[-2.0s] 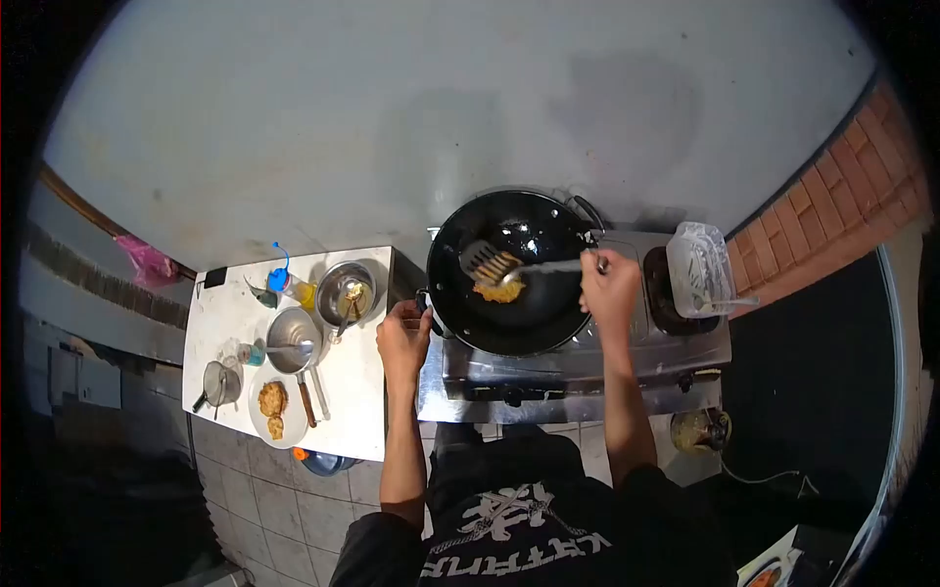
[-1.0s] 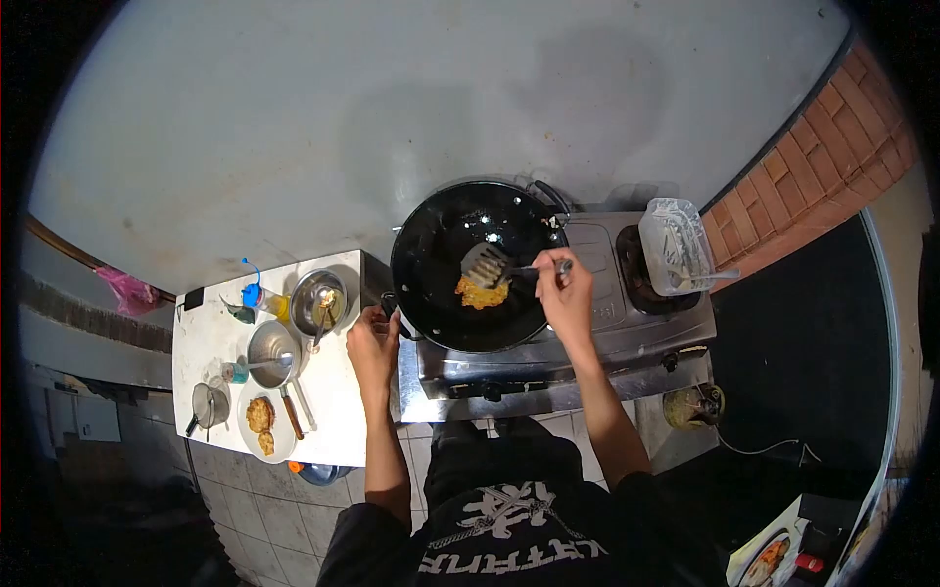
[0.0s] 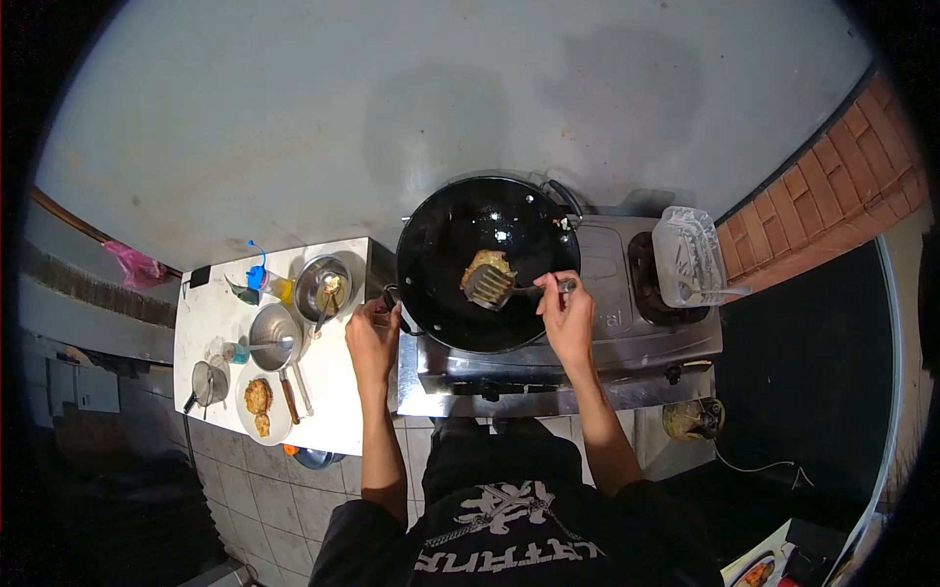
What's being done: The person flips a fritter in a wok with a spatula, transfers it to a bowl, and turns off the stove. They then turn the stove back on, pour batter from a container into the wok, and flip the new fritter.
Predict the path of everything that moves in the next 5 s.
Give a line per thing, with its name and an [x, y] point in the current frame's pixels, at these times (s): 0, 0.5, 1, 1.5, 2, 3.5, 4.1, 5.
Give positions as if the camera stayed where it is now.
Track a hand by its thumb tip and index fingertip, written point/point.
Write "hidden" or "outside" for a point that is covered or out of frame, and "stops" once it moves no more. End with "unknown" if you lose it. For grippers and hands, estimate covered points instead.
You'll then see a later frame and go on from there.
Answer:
golden fritter: [488, 270] [481, 265] [486, 263] [495, 262] [491, 273] [480, 282] [466, 279] [464, 272]
right hand: [547, 276]/[543, 282] [534, 274]/[531, 281] [544, 275]/[540, 283] [554, 268]/[551, 276] [550, 270]/[546, 281] [536, 267]/[536, 276] [533, 277]/[536, 288] [523, 283]/[523, 289]

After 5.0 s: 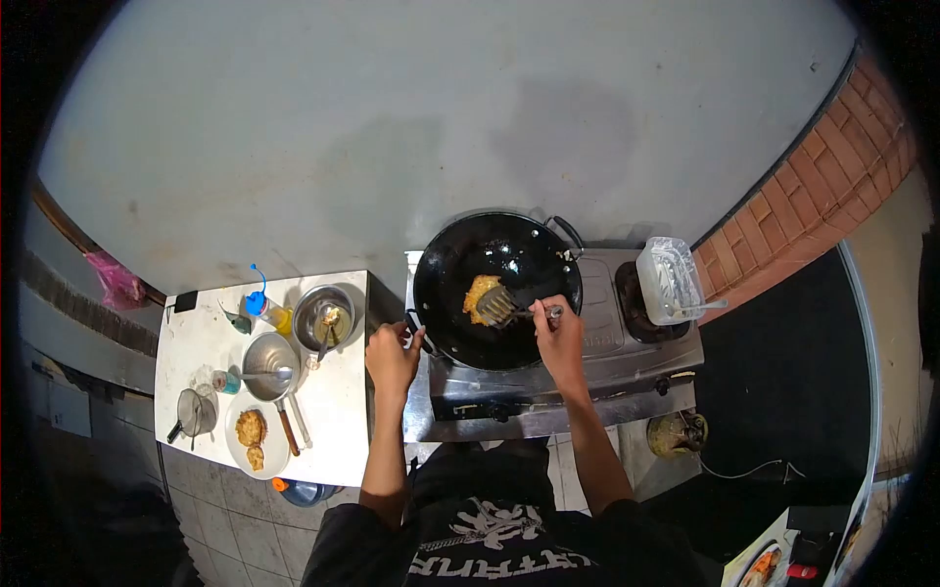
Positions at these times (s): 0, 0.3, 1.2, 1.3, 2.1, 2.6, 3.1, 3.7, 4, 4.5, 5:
right hand: [537, 305]/[537, 311] [560, 307]/[556, 311] [536, 314]/[537, 321] [542, 310]/[542, 316] [533, 312]/[532, 323] [548, 305]/[544, 313] [536, 303]/[536, 313] [541, 303]/[539, 313] [537, 300]/[537, 309] [548, 305]/[546, 311] [542, 306]/[540, 314]

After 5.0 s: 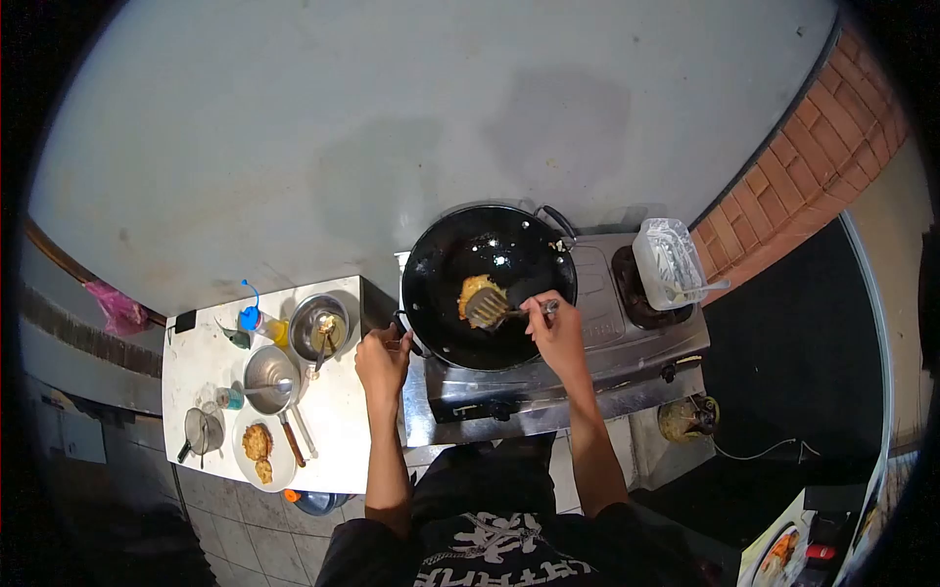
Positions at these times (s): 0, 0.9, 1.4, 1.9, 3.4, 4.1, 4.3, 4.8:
slotted spatula: [508, 313] [512, 307] [514, 312] [510, 309] [508, 300] [514, 306] [514, 306] [534, 294]
right hand: [533, 301]/[532, 308] [536, 288]/[534, 296] [530, 293]/[529, 300] [530, 294]/[531, 303] [517, 299]/[519, 301] [527, 300]/[531, 305] [522, 302]/[528, 306] [540, 300]/[546, 295]

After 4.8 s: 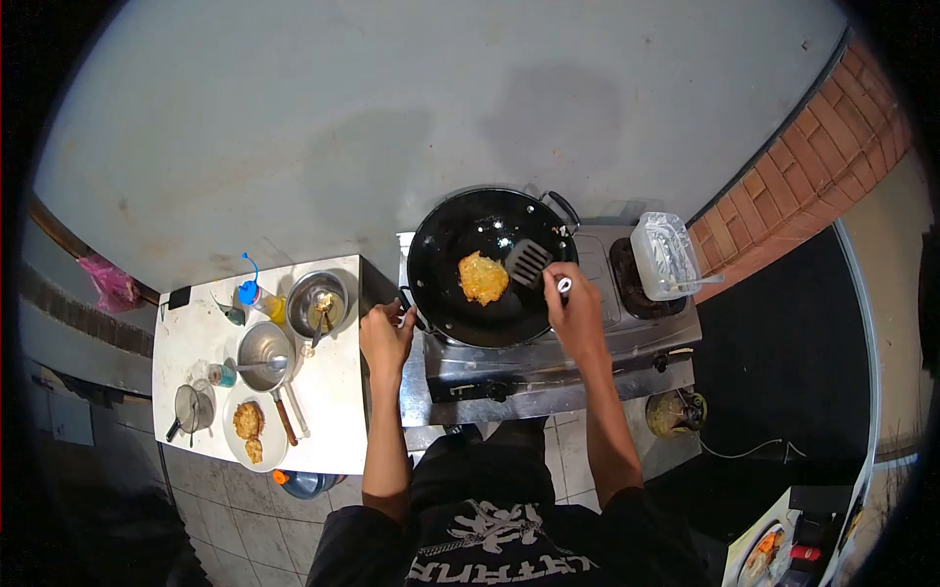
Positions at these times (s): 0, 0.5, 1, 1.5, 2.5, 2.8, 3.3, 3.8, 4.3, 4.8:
slotted spatula: [540, 271] [526, 277] [524, 279] [517, 289] [545, 276] [544, 267] [528, 270] stops
right hand: [546, 278]/[552, 274] [538, 255]/[547, 263] [544, 263]/[543, 272] [542, 274]/[542, 284] [556, 268]/[560, 274] [544, 249]/[553, 252] [540, 252]/[544, 259] [541, 259]/[546, 265] [541, 263]/[541, 264] [551, 264]/[549, 267]

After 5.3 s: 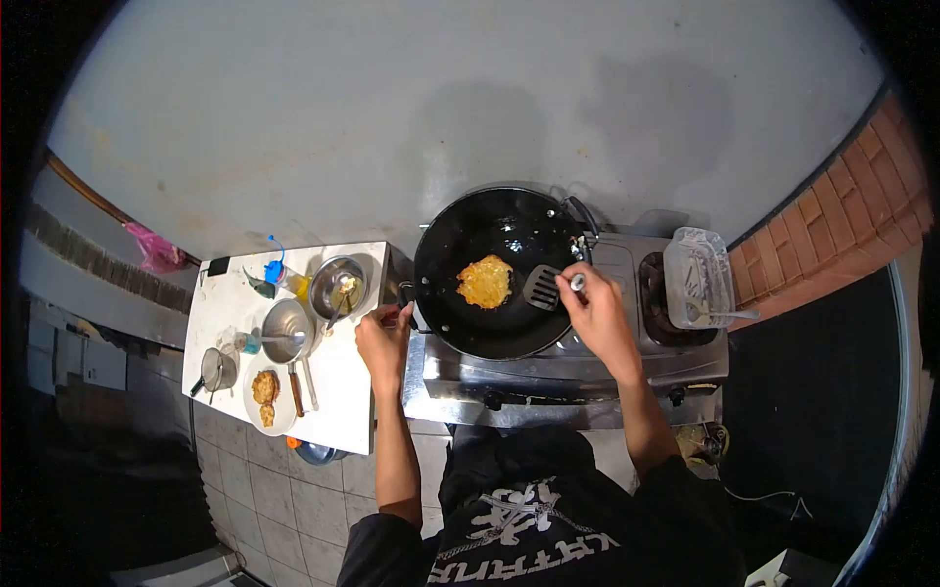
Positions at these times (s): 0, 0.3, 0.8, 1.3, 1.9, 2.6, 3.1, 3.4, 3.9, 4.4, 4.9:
slotted spatula: [555, 288] [534, 295] [518, 294] [526, 297] [539, 261] [535, 285] [543, 271] [541, 281] [516, 283] [548, 272] [485, 293]
golden fritter: [485, 282] [485, 284] [469, 269] [467, 277] [485, 285] [465, 289] [483, 289] [485, 291] [471, 273] [507, 271] [465, 279]
right hand: [561, 280]/[570, 283] [535, 285]/[545, 287] [536, 283]/[539, 289] [537, 290]/[540, 293] [547, 260]/[552, 257] [545, 267]/[550, 273] [550, 267]/[557, 268] [548, 265]/[557, 269] [543, 266]/[538, 274] [560, 263]/[562, 264] [488, 330]/[494, 320]

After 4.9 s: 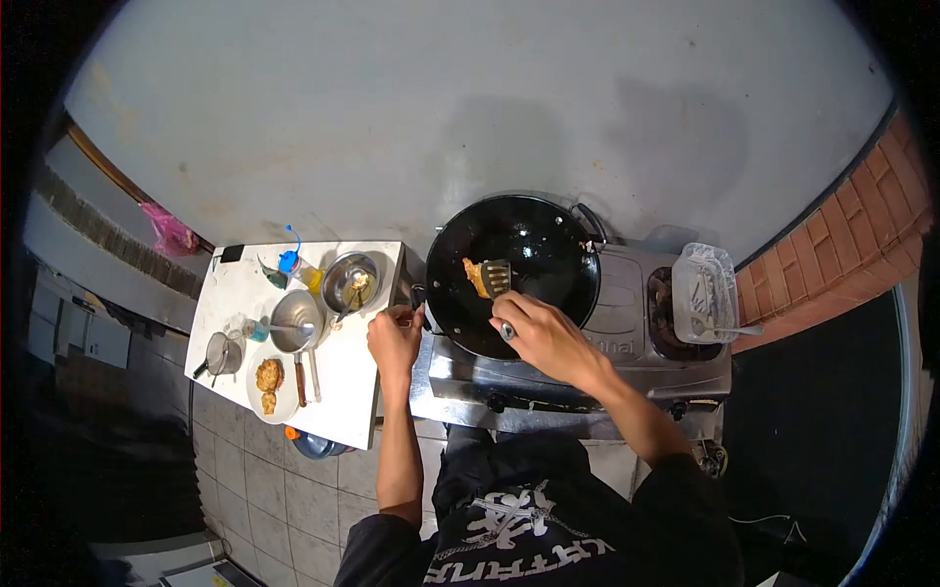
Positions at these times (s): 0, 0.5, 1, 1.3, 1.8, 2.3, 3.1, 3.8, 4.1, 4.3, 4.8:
slotted spatula: [498, 291] [573, 278] [542, 286] [546, 281] [548, 295] [548, 299] [535, 295] [517, 307] [536, 292] [549, 294] [578, 288]
golden fritter: [479, 276] [493, 281] [487, 279] [485, 272] [491, 284] [491, 284] [488, 279] [485, 272] [494, 256] [504, 256] [507, 271]
right hand: [499, 327]/[504, 317] [581, 273]/[587, 274] [563, 265]/[565, 272] [570, 266]/[570, 271] [560, 282]/[565, 287] [567, 282]/[571, 290] [521, 303]/[536, 304] [531, 296]/[534, 304] [584, 270]/[572, 285] [609, 269]/[591, 285] [641, 277]/[618, 288]

